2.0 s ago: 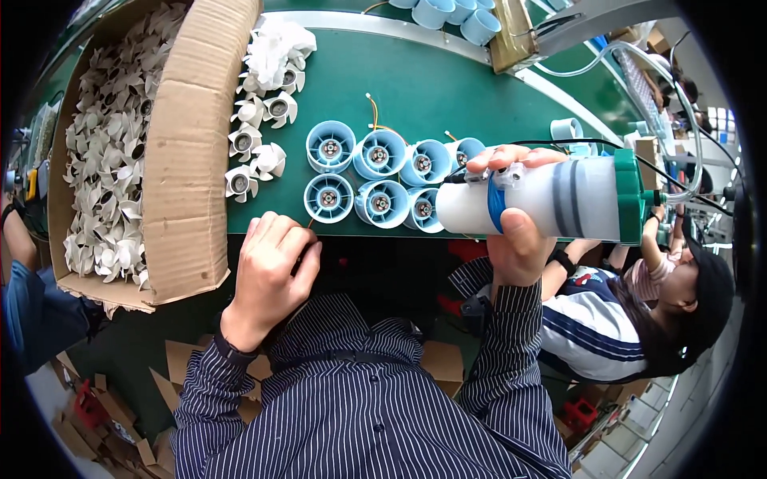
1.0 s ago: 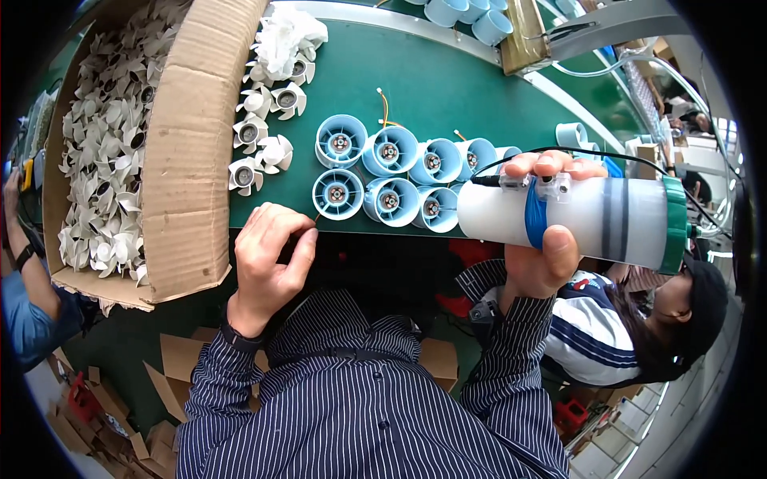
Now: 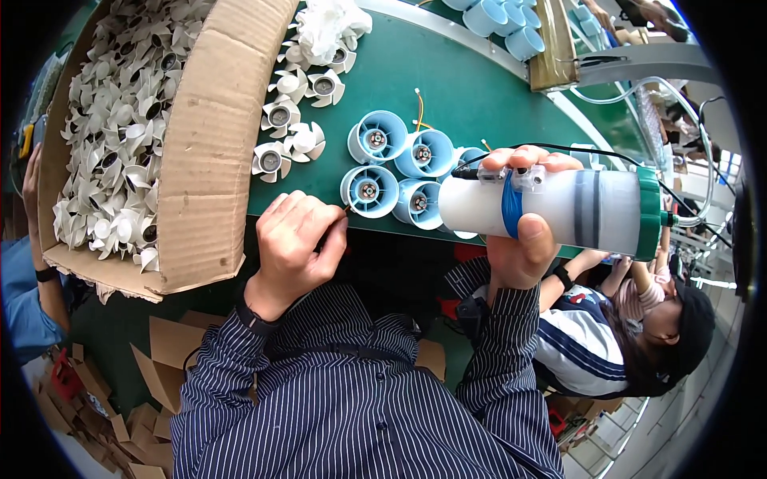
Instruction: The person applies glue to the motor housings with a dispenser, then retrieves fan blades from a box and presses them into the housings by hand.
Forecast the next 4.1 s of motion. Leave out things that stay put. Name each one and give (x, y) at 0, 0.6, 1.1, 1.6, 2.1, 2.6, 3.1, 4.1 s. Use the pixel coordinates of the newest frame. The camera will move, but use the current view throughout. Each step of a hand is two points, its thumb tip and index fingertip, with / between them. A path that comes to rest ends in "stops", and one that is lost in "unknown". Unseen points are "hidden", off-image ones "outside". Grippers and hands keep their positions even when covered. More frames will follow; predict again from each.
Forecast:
white glue dispenser with green cap: (551, 208) (556, 142) (553, 137) (539, 175) (480, 174) (492, 170) (520, 87) (575, 127)
left hand: (339, 220)/(338, 214) (339, 222)/(338, 218) (340, 222)/(339, 219) (342, 220)/(334, 202) (349, 215)/(340, 186) (348, 213)/(341, 187) (348, 217)/(340, 193) (336, 240)/(333, 217)
right hand: (522, 239)/(546, 158) (531, 153)/(545, 95) (524, 147)/(540, 95) (512, 224)/(535, 120) (455, 226)/(482, 127) (465, 219)/(491, 126) (479, 127)/(504, 67) (555, 145)/(558, 75)

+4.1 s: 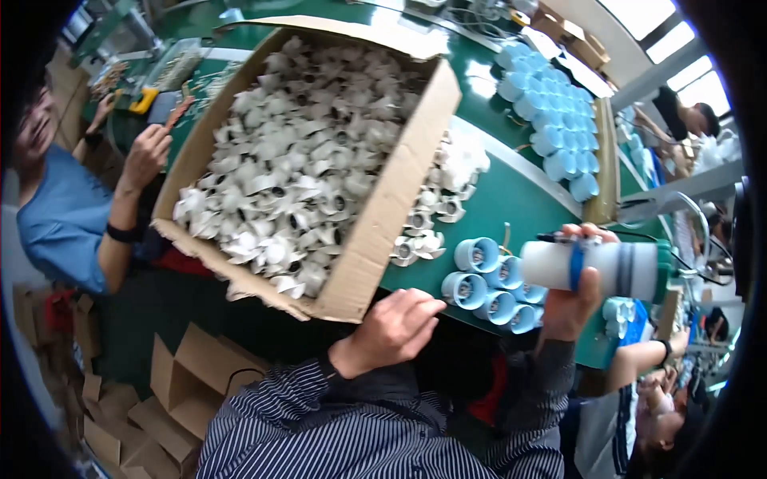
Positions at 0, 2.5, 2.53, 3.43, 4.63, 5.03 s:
white glue dispenser with green cap: (596, 268) (690, 306) stops
handful of white fan blades: hidden (383, 333) (391, 335) (430, 352) (476, 372) (454, 377)
white fan blade: hidden hidden hidden (590, 328) (562, 329) (562, 329)
white fan blade: hidden hidden hidden hidden (502, 361) (593, 333)
left hand: (430, 319)/(438, 302) (380, 353)/(394, 319) (389, 356)/(404, 325) (431, 376)/(448, 356) (468, 391)/(494, 373) (464, 389)/(476, 369)
right hand: (587, 276)/(599, 227) (443, 329)/(440, 317) (441, 324)/(438, 313) (590, 329)/(585, 328) (517, 362)/(522, 353) (588, 334)/(581, 337)

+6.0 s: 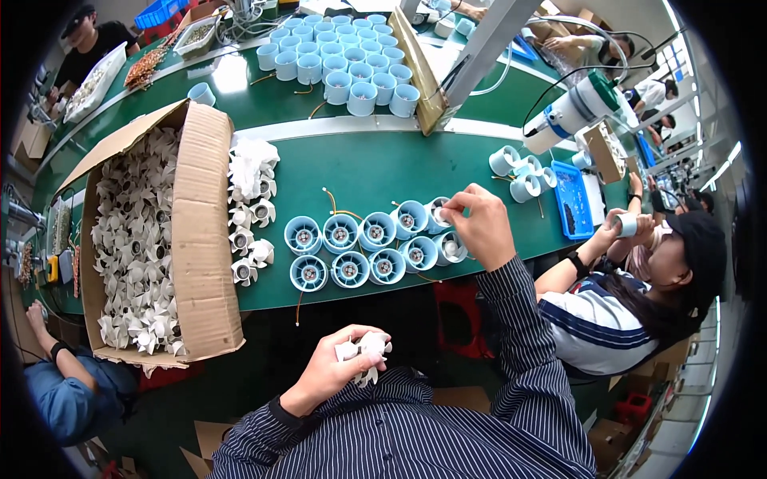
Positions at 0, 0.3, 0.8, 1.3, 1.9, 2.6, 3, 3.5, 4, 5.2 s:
handful of white fan blades: (364, 356) (367, 342) (375, 343) (374, 344) (372, 341) (368, 338) (363, 336) (352, 348) (364, 356) (372, 344)
white fan blade: hidden hidden (462, 264) (425, 249) (421, 255) stops
white fan blade: hidden hidden hidden hidden hidden (375, 321) (374, 321) (397, 302) (415, 216) (409, 220)
left hand: (380, 357)/(384, 336) (389, 348)/(386, 318) (393, 345)/(394, 312) (387, 340)/(394, 312) (384, 338)/(385, 302) (382, 335)/(386, 296) (376, 328)/(387, 297) (363, 327)/(382, 310) (359, 331)/(383, 332) (381, 335)/(395, 313)
right hand: (448, 210)/(452, 202) (425, 293)/(427, 281) (445, 285)/(444, 288) (438, 243)/(446, 242) (428, 252)/(433, 249) (399, 332)/(386, 318) (397, 332)/(383, 318) (413, 302)/(415, 289) (430, 205)/(435, 201) (413, 256)/(416, 252)

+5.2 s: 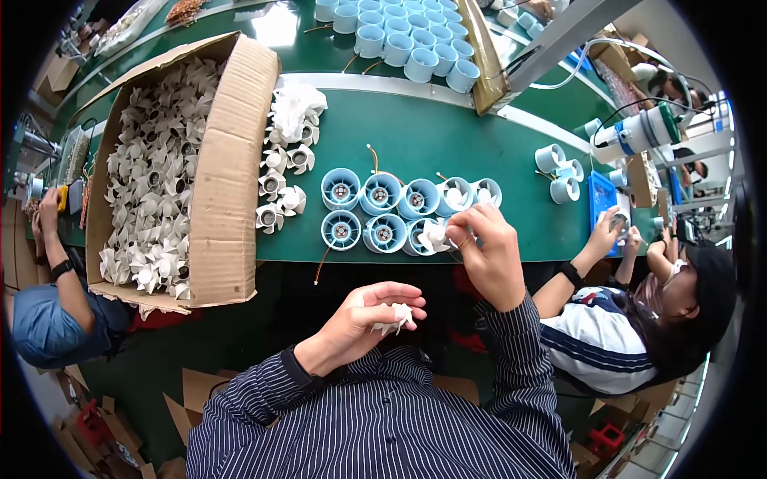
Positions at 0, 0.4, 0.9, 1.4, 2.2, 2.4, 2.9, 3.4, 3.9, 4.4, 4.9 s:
handful of white fan blades: (391, 317) (384, 318) (376, 302) (359, 311) hidden hidden hidden hidden hidden hidden hidden
white fan blade: hidden hidden (390, 290) (415, 284) (420, 196) stops
white fan blade: hidden hidden hidden hidden (374, 298) (377, 292) (379, 276) (390, 234) (392, 232) (394, 235) (383, 236)
left hand: (402, 309)/(419, 289) (397, 311)/(412, 293) (387, 298)/(407, 266) (377, 296)/(403, 271) (379, 305)/(392, 273) (387, 311)/(393, 267) (379, 279)/(397, 269) (381, 270)/(394, 263) (383, 273)/(390, 259) (374, 308)/(378, 288) (162, 272)/(142, 241)
right hand: (449, 233)/(454, 231) (432, 238)/(436, 232) (414, 305)/(409, 288) (432, 275)/(435, 266) (434, 191)/(437, 190) (432, 192)/(433, 192) (403, 283)/(400, 270) (410, 222)/(413, 218) (405, 222)/(409, 219) (401, 229)/(403, 226) (390, 287)/(388, 280)

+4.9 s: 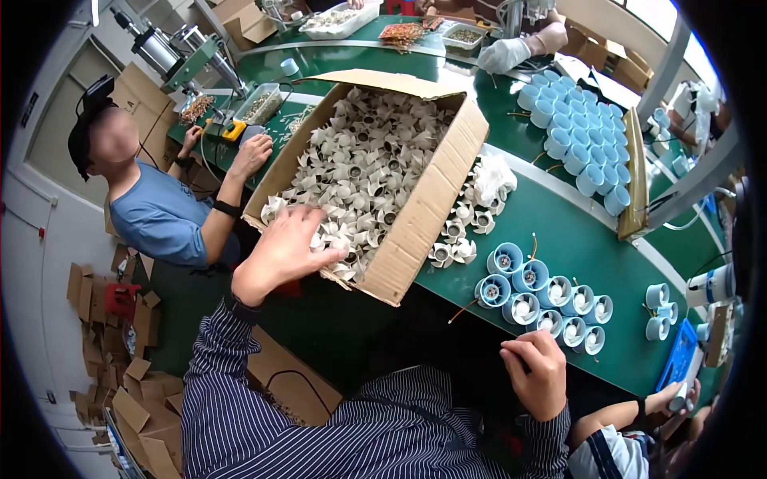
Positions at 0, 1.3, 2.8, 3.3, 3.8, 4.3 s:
handful of white fan blades: (309, 230) (320, 197) (464, 316) (454, 328) (459, 333) (464, 329)
white fan blade: hidden hidden (469, 319) (551, 283) (537, 281) (534, 276)
left hand: (333, 245)/(327, 212) (323, 202)/(327, 192) (465, 292)/(479, 284) (455, 308)/(478, 304) (458, 320)/(486, 307) (460, 315)/(491, 299)
right hand: (509, 352)/(511, 346) (488, 370)/(490, 363) (489, 323)/(491, 311) (561, 281)/(565, 282) (551, 278)/(554, 274) (516, 312)/(517, 297)

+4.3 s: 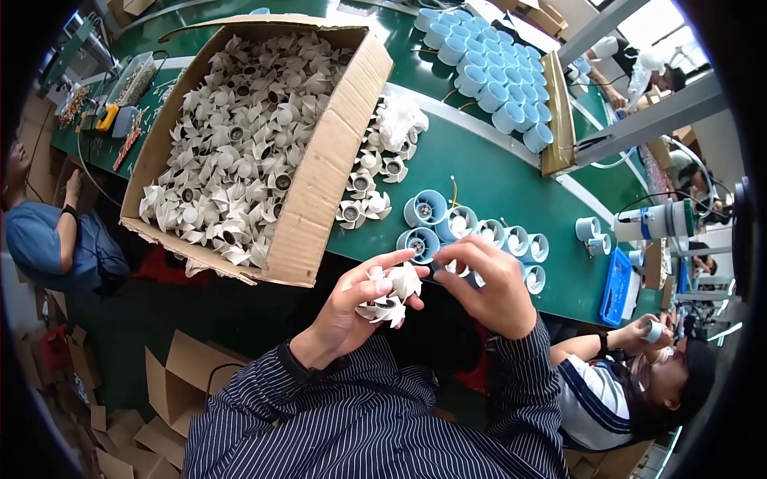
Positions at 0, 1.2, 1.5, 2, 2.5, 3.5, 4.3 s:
handful of white fan blades: (389, 295) (386, 296) (386, 294) (387, 298) (377, 302) (280, 301) hidden
white fan blade: hidden (441, 243) (422, 245) (417, 247) stops
white fan blade: hidden hidden hidden hidden (427, 242) (428, 210) (417, 208)
left hand: (383, 283)/(410, 253) (390, 288)/(412, 272) (389, 289)/(407, 270) (386, 299)/(408, 271) (378, 288)/(405, 263) (317, 312)/(322, 260) (414, 275)/(412, 201)
right hand: (444, 264)/(442, 248) (453, 240)/(455, 240) (437, 241)/(441, 236) (430, 250)/(429, 244) (442, 254)/(445, 244) (433, 207)/(436, 200) (499, 305)/(544, 274)

